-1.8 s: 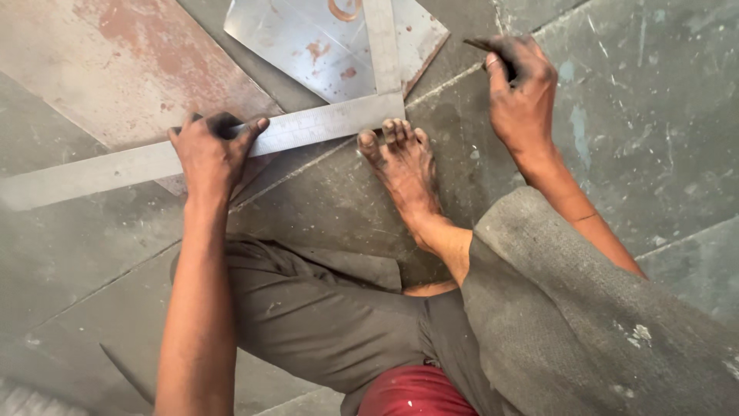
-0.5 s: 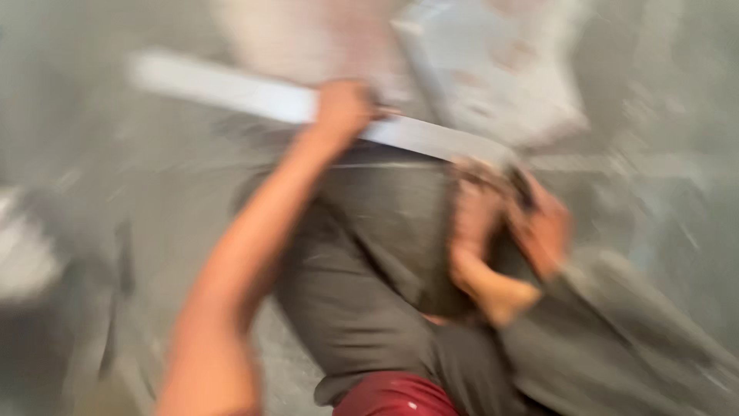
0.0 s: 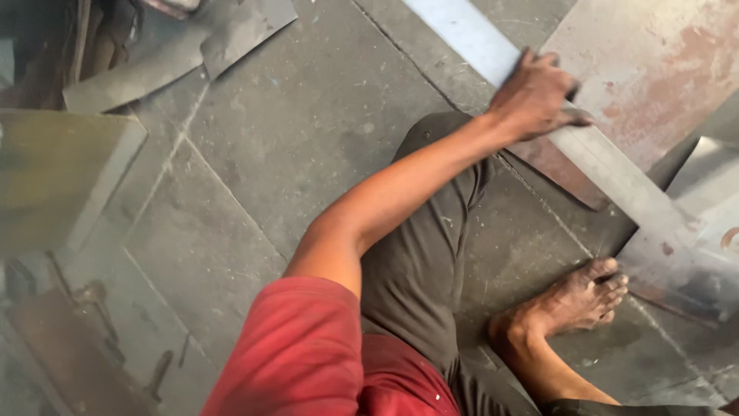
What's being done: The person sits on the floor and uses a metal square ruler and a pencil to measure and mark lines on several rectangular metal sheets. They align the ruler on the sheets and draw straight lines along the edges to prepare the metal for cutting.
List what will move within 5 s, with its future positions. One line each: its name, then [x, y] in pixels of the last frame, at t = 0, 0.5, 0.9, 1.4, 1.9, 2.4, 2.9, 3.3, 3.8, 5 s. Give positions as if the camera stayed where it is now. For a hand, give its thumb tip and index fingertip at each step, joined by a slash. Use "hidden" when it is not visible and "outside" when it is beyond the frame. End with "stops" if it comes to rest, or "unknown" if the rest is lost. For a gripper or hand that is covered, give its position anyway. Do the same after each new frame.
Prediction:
L-shaped metal square ruler: [583, 144] [541, 56] [405, 88] [416, 89] [419, 97] [422, 105] [421, 107] [423, 100] [445, 99] [470, 99]
yellow pencil: hidden outside outside [647, 79] [610, 90] [602, 89] [592, 87] [585, 86] hidden [672, 42]
small metal sheet with looped rust mark: [699, 237] outside [606, 80] [568, 30] stops
left hand: [588, 131]/[558, 110] [529, 44]/[494, 49] [395, 78]/[367, 80] [418, 75]/[397, 67] [414, 83]/[398, 74] [414, 90]/[396, 78] [415, 91]/[395, 78] [421, 85]/[400, 71] [441, 83]/[420, 72] [471, 81]/[441, 74]

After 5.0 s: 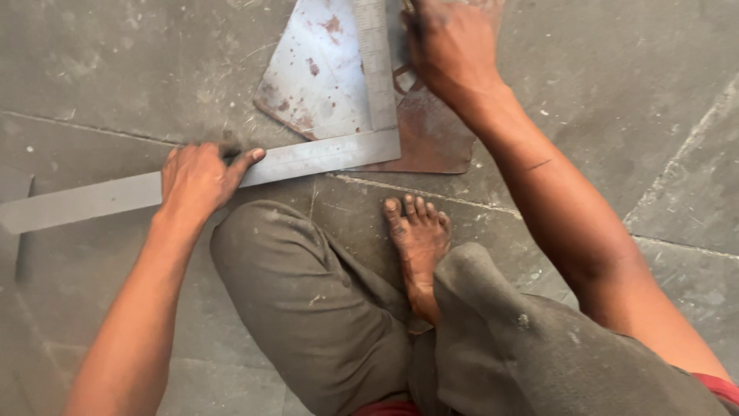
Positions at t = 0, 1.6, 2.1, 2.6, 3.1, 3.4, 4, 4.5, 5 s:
L-shaped metal square ruler: [277, 164] [222, 122] [193, 250] [202, 246] [205, 243] [196, 251] [165, 245] [285, 183] [328, 158]
yellow pencil: [409, 9] hidden hidden hidden hidden hidden hidden hidden [503, 186]
small metal sheet with looped rust mark: [344, 67] [360, 66] [704, 88] outside stops
long rusty rectangular metal sheet: [436, 133] [436, 133] [436, 133] [401, 49] [482, 149] [378, 97] [399, 105] [389, 119] [389, 119]
left hand: [262, 154]/[231, 158] [189, 143]/[175, 160] [182, 278]/[183, 289] [202, 277]/[205, 281] [200, 275]/[209, 281] [196, 282]/[206, 288] [155, 274]/[158, 285] [299, 203]/[248, 165] [324, 182]/[304, 136]
right hand: [408, 18]/[413, 2] outside [727, 61]/outside [453, 121]/[476, 117] [532, 158]/[560, 167] [353, 160]/[351, 158] [464, 142]/[497, 141] [529, 158]/[555, 144] [503, 165]/[498, 151]

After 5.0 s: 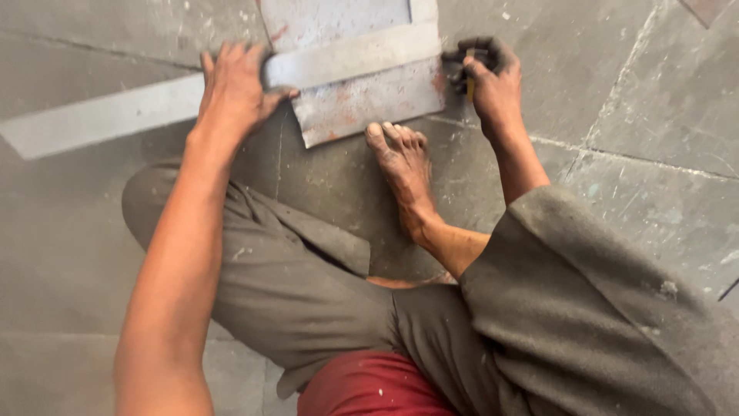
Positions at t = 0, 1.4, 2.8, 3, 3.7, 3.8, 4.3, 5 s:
L-shaped metal square ruler: [294, 69] [267, 86] hidden [259, 86] [269, 85] stops
yellow pencil: [470, 83] [484, 51] hidden hidden [332, 160] [352, 115] [418, 79] [397, 72]
left hand: [293, 97]/[269, 44] [251, 104]/[215, 71] unknown
right hand: [468, 60]/[462, 46] [480, 62]/[474, 33] [310, 131]/[308, 125] [314, 138]/[309, 131] [329, 162]/[326, 158] [348, 128]/[340, 122] [409, 84]/[413, 71] [401, 76]/[402, 72]

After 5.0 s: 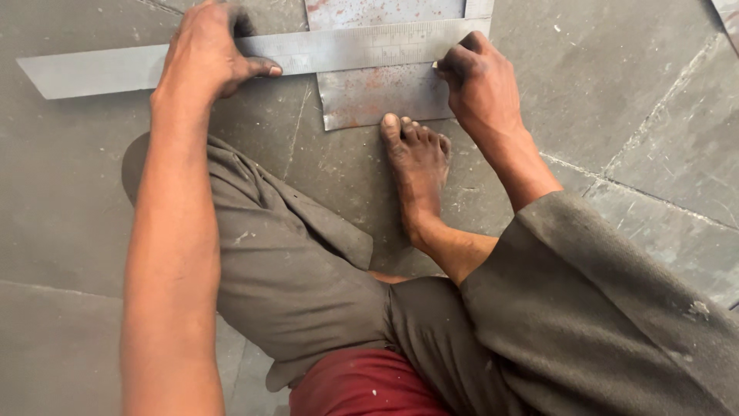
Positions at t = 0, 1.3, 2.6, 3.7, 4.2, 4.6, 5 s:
L-shaped metal square ruler: [294, 53] [289, 55] outside outside outside outside outside
yellow pencil: [439, 66] [360, 86] outside outside outside outside outside
left hand: [275, 72]/[240, 35] [272, 73]/[237, 26] outside outside outside unknown
right hand: [442, 72]/[444, 67] [353, 91]/[355, 76] outside outside outside outside outside

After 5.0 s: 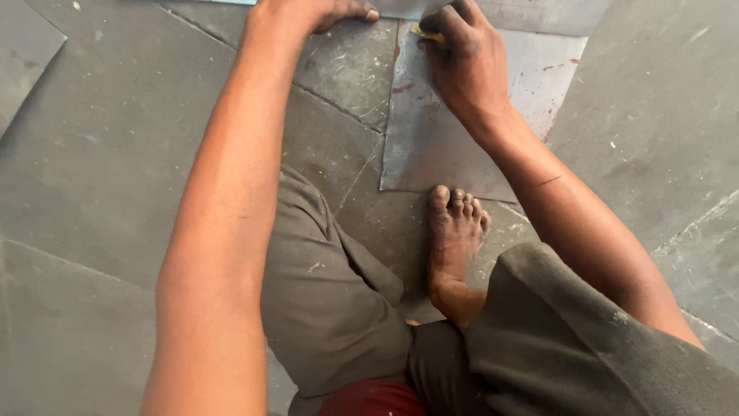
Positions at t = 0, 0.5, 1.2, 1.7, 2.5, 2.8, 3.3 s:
L-shaped metal square ruler: [393, 7] [396, 7] [394, 3] [368, 80] [337, 171] [342, 170] [396, 140]
yellow pencil: [430, 35] [420, 31] [452, 33] [474, 142] [510, 169] [501, 162] [549, 166]
right hand: [430, 42]/[430, 25] [418, 52]/[419, 48] [449, 37]/[455, 31] [471, 147]/[473, 134] [560, 210]/[562, 200] [513, 162]/[517, 154] [557, 181]/[566, 168]

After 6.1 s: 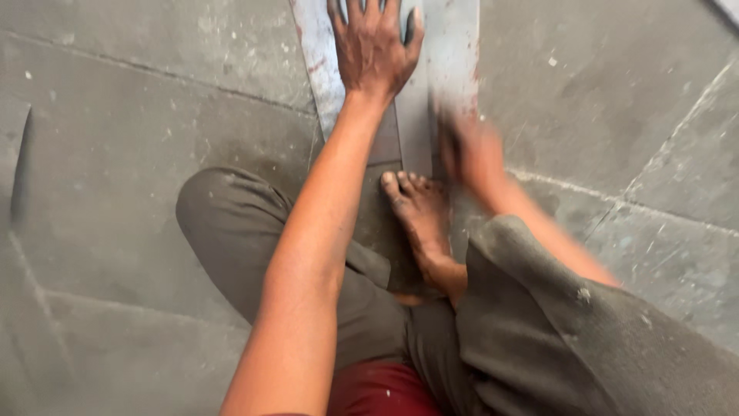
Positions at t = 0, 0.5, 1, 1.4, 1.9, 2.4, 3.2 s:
L-shaped metal square ruler: hidden [411, 90] [410, 77] [417, 65] [414, 35] [386, 30] [384, 15]
yellow pencil: [436, 110] [454, 122] [475, 136] hidden hidden hidden hidden
long rusty rectangular metal sheet: [421, 64] [421, 64] [421, 64] [398, 74] [463, 31] stops

